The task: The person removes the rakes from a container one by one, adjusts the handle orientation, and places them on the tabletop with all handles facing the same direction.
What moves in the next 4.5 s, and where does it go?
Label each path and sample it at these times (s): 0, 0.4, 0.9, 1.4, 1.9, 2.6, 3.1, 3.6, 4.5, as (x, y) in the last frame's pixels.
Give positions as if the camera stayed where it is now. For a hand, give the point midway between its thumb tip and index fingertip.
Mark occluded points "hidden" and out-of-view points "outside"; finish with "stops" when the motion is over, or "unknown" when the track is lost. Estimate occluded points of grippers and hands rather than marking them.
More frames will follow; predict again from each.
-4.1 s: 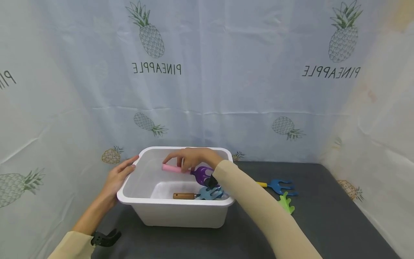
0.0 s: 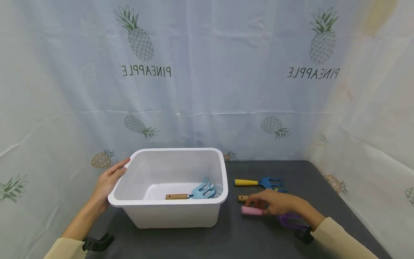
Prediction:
right hand: (255, 214) (253, 221) (253, 222) (253, 223) (252, 211) (228, 166) (189, 154) (171, 174) (184, 195)

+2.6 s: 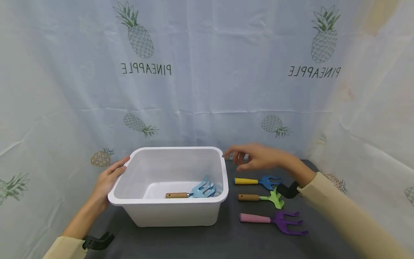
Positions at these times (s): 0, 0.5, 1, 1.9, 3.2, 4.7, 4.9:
light blue rake: (194, 195) (194, 195) (194, 195) (193, 196) (191, 192) (183, 165) (188, 160)
right hand: (229, 165) (189, 153) (171, 173) (184, 194) (191, 190) (184, 163) (190, 158)

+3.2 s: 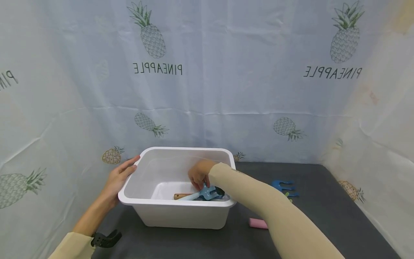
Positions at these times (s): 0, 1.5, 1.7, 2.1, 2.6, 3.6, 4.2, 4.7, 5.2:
light blue rake: (199, 194) (192, 167) (197, 162) (210, 154) (238, 146) (306, 161) (327, 179) (327, 187) (325, 188)
right hand: (200, 192) (193, 164) (199, 159) (213, 151) (241, 143) (307, 159) (332, 177) (335, 184) (331, 187)

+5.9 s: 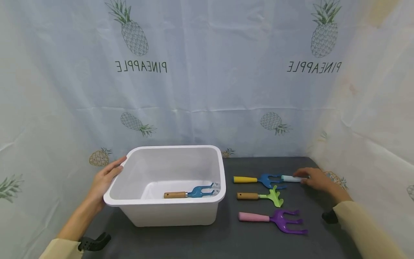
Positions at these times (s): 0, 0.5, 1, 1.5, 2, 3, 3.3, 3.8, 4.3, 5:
right hand: (301, 182) (303, 183) (303, 182) (290, 166) (259, 150) (182, 160) (181, 167) (174, 174) (180, 185) (177, 185)

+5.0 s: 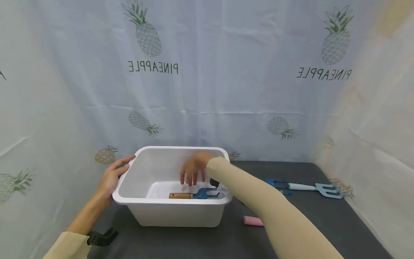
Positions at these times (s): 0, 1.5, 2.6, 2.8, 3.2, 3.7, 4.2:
blue rake with wooden handle: (195, 196) (195, 196) (185, 180) (185, 178) (189, 168) (205, 157) (240, 157)
right hand: (184, 186) (200, 193) (189, 180) (189, 177) (194, 167) (211, 155) (244, 156)

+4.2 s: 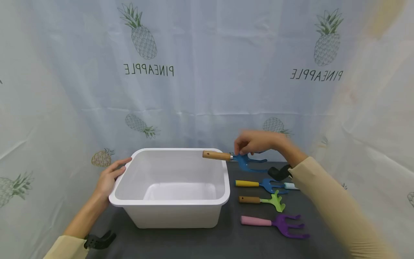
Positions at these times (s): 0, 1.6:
blue rake with wooden handle: (235, 158) (322, 207)
right hand: (240, 156) (328, 206)

